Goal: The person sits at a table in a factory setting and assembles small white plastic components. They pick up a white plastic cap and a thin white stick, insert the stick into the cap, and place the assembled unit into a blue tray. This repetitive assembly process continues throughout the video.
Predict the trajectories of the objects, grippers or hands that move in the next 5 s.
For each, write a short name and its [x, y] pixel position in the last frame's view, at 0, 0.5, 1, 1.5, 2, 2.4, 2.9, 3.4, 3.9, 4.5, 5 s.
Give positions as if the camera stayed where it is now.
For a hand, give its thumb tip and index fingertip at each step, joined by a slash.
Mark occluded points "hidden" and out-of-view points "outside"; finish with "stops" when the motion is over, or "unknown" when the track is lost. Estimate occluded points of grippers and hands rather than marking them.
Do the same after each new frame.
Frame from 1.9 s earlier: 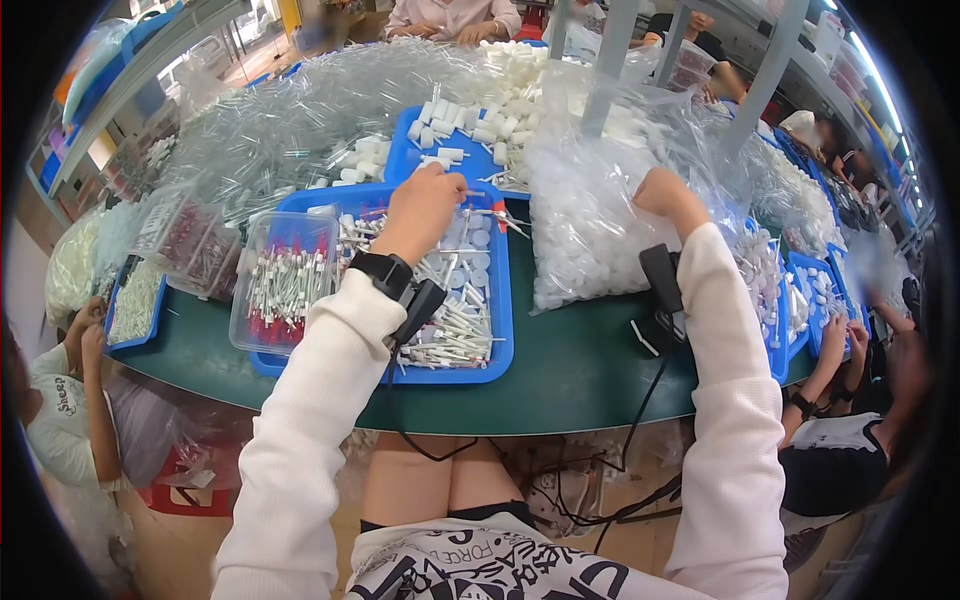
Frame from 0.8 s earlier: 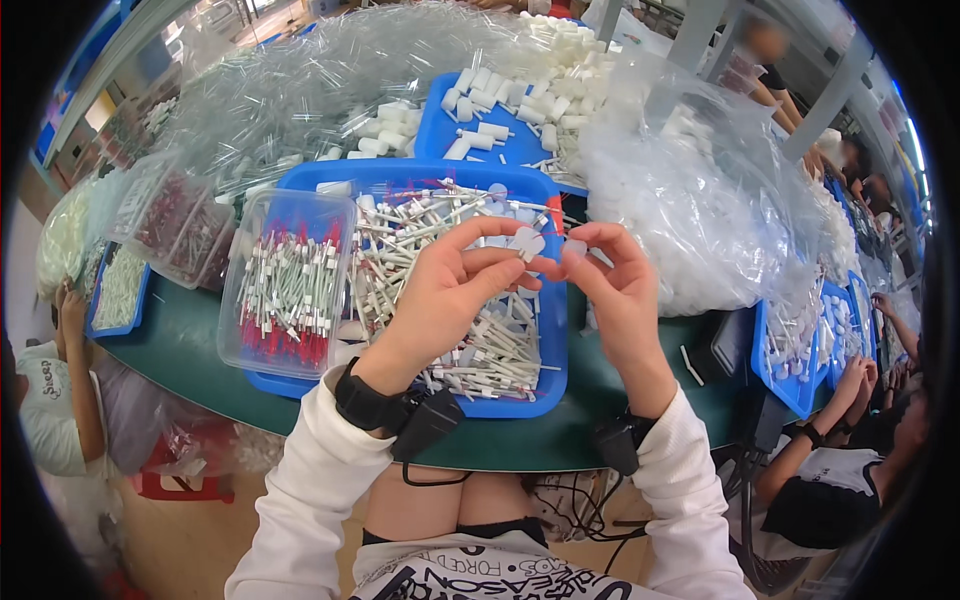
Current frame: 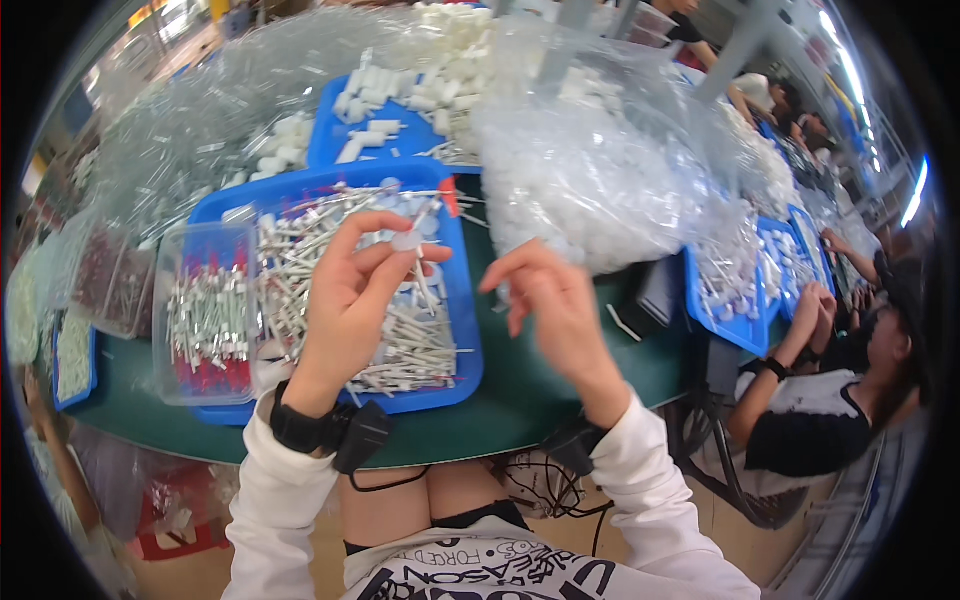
round white plastic cap: hidden hidden hidden hidden hidden hidden [457, 225] [423, 227] [417, 237] [420, 239] [425, 243]
thin white stick: hidden hidden hidden hidden hidden hidden [371, 233] [384, 234] [391, 239] [400, 244] [405, 225]
left hand: [410, 255]/[414, 228] [450, 289]/[441, 234] [355, 272]/[339, 246] [388, 224]/[395, 216] [389, 221]/[396, 215] [402, 227]/[424, 222] [364, 222]/[382, 244] [396, 242]/[400, 238] [387, 253]/[395, 227] [385, 255]/[393, 240] [383, 272]/[398, 242]
right hand: [523, 272]/[492, 280] [726, 268]/[701, 275] [755, 230]/[766, 253] [480, 211]/[478, 205] [488, 231]/[486, 228] [469, 266]/[476, 262] [456, 194]/[430, 225] [433, 246]/[419, 207] [425, 258]/[414, 221] [429, 256]/[419, 226] [429, 258]/[421, 234]

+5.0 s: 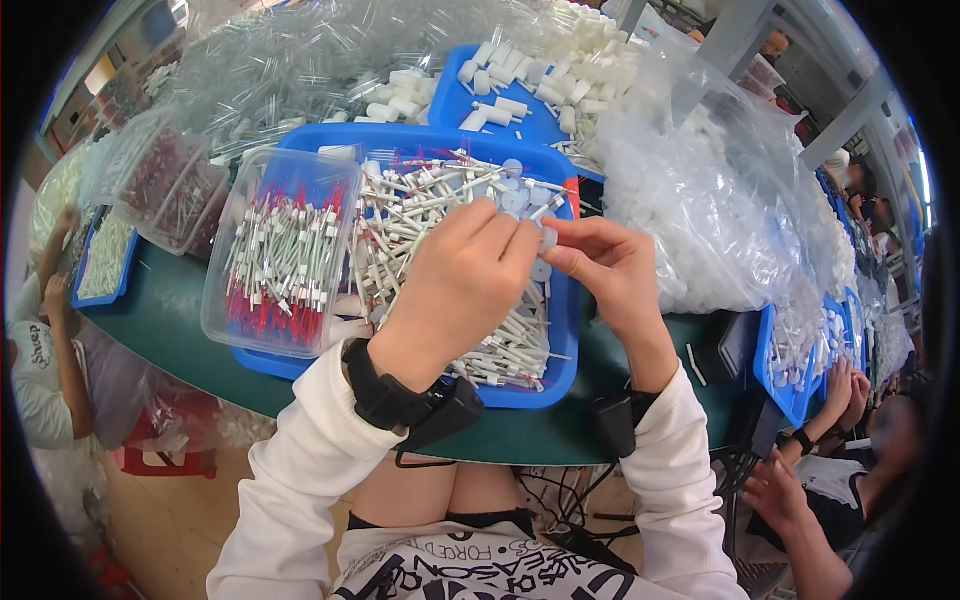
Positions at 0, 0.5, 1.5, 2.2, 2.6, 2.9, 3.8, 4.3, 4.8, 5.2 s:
small blue tray of assembled parts: [790, 345] [790, 345] [798, 349] [804, 306] stops
thin white stick: [537, 214] [520, 228] hidden hidden hidden hidden hidden hidden hidden hidden
left hand: [500, 256]/[526, 229] [511, 237]/[519, 212] [502, 236]/[502, 213] [508, 235]/[510, 214] [525, 238]/[528, 220] [522, 237]/[523, 221] [532, 247]/[517, 246] [528, 252]/[516, 247] [511, 244]/[500, 240] [518, 239]/[507, 237]
right hand: [547, 254]/[543, 227] [547, 244]/[545, 215] [807, 234]/[830, 254] [740, 388]/[772, 378] [694, 454]/[713, 444] [659, 462]/[674, 452] [678, 360]/[725, 339] [593, 218]/[584, 208] [558, 186]/[559, 187] [573, 209]/[575, 206]

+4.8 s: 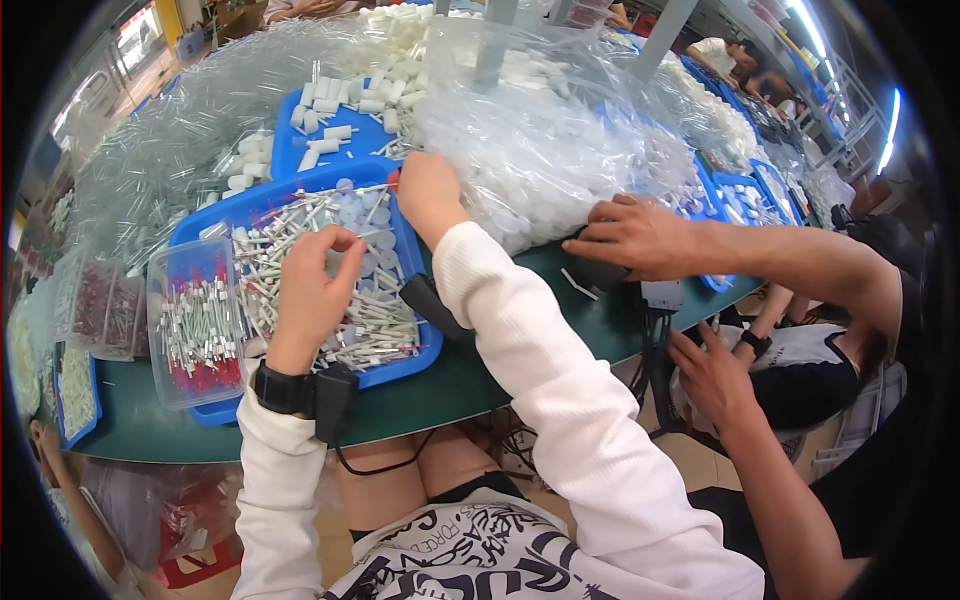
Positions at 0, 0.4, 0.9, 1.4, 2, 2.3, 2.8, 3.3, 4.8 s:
thin white stick: hidden hidden hidden [401, 244] [375, 175] [381, 157] [347, 200] [313, 249] [284, 233]
left hand: [361, 247]/[354, 247] [364, 241]/[358, 243] [366, 243]/[360, 242] [384, 249]/[396, 236] [306, 212]/[304, 205] [326, 202]/[322, 192] [302, 193]/[323, 187] [302, 203]/[321, 197] [265, 196]/[272, 194]
right hand: [406, 180]/[409, 180] [423, 194]/[425, 191] [450, 235]/[453, 229] [390, 267]/[397, 267] [371, 185]/[361, 198] [379, 186]/[364, 195] [354, 252]/[363, 245] [370, 208]/[363, 206] [364, 209]/[363, 199]

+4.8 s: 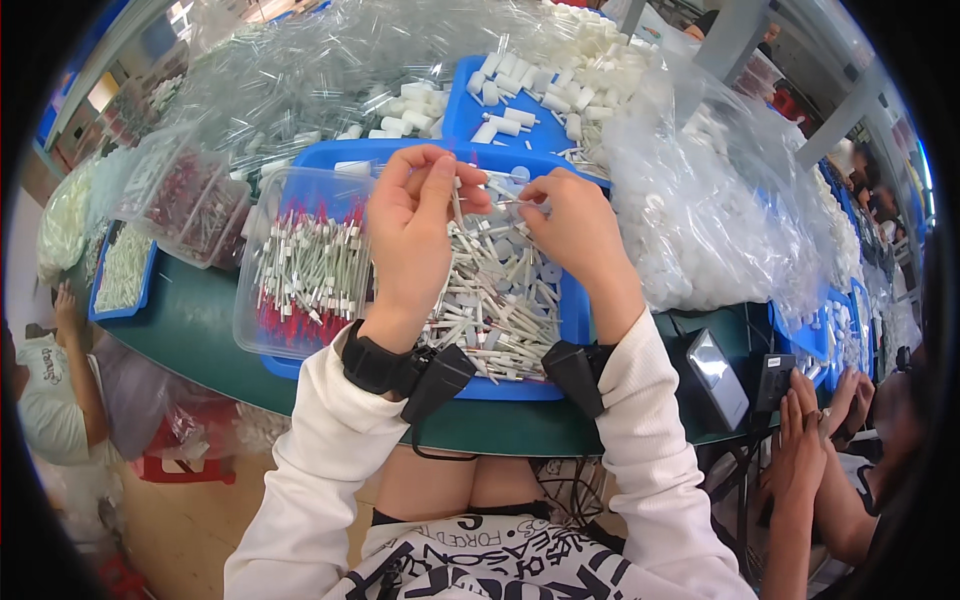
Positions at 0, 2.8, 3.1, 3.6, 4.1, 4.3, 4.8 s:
thin white stick: [456, 207] hidden [518, 215] [589, 180] [612, 208] hidden hidden
round white plastic cap: hidden [532, 221] [534, 225] [611, 191] [622, 219] hidden hidden
left hand: [448, 158]/[454, 159] [490, 240]/[510, 218] [498, 244]/[513, 227] [476, 207]/[467, 186] [469, 246]/[466, 225] [466, 236]/[461, 218] [515, 197]/[518, 183]
right hand: [527, 210]/[528, 199] [533, 239]/[532, 205] [531, 242]/[529, 210] [590, 202]/[603, 179] [593, 213]/[592, 202] [561, 243]/[556, 236] [537, 230]/[543, 222]

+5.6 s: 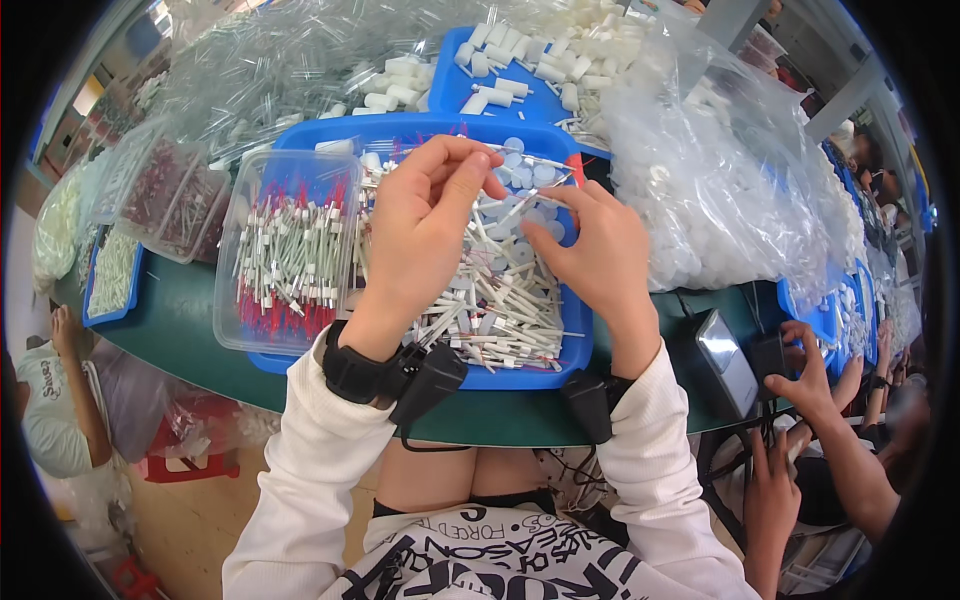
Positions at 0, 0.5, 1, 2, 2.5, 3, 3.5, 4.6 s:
thin white stick: hidden [583, 189] [589, 193] [579, 205] [570, 214] [570, 213] hidden hidden
round white plastic cap: hidden hidden [556, 182] [544, 187] [535, 198] [536, 196] [451, 143] [448, 147]
thin white stick: hidden hidden [537, 188] [521, 182] [522, 198] [482, 180] [448, 165] [446, 181]
left hand: [476, 156]/[498, 163] [507, 178]/[524, 169] [514, 199]/[521, 187] [497, 196]/[506, 159] [484, 210]/[506, 195] [496, 198]/[513, 189] [469, 174]/[470, 173] [502, 186]/[468, 193]
right hand: [538, 225]/[552, 204] [548, 209]/[566, 189] [558, 209]/[553, 158] [541, 216]/[541, 173] [536, 223]/[534, 184] [534, 219]/[533, 176] [542, 212]/[546, 191] [512, 248]/[500, 243]

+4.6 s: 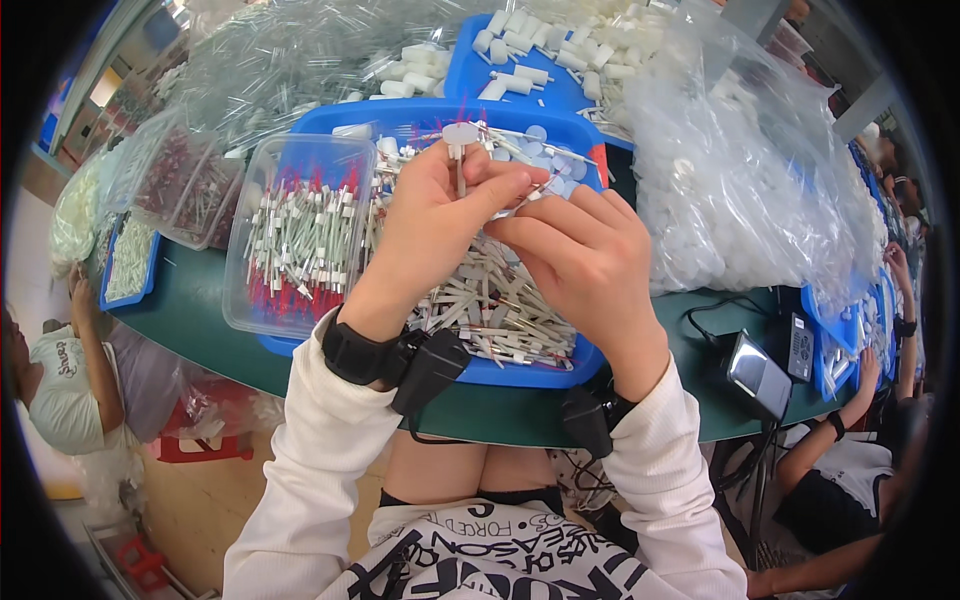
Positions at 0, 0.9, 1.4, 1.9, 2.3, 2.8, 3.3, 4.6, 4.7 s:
thin white stick: hidden hidden hidden hidden [580, 184] [582, 182] [554, 186] [638, 202] [634, 193]
round white plastic cap: hidden hidden hidden hidden hidden [609, 213] [588, 216] [620, 198] [623, 196]
round white plastic cap: [461, 135] [491, 165] [522, 163] [497, 155] [514, 169] [527, 177] [496, 160] [534, 151] [521, 144]
thin white stick: [459, 169] [500, 156] [511, 180] [480, 184] [494, 191] [506, 194] [486, 178] [558, 178] [550, 172]
left hand: [516, 175]/[481, 182] [513, 173]/[509, 173] [537, 188]/[546, 180] [514, 184]/[521, 172] [529, 191]/[528, 188] [512, 200]/[510, 184] [503, 187]/[513, 178] [579, 199]/[581, 188] [581, 198]/[578, 188]
right hand: [527, 239]/[513, 234] [578, 226]/[586, 213] [590, 168]/[564, 173] [542, 190]/[531, 184] [555, 199]/[544, 177] [555, 207]/[548, 173] [540, 203]/[530, 172] [630, 209]/[619, 185] [634, 207]/[619, 183]

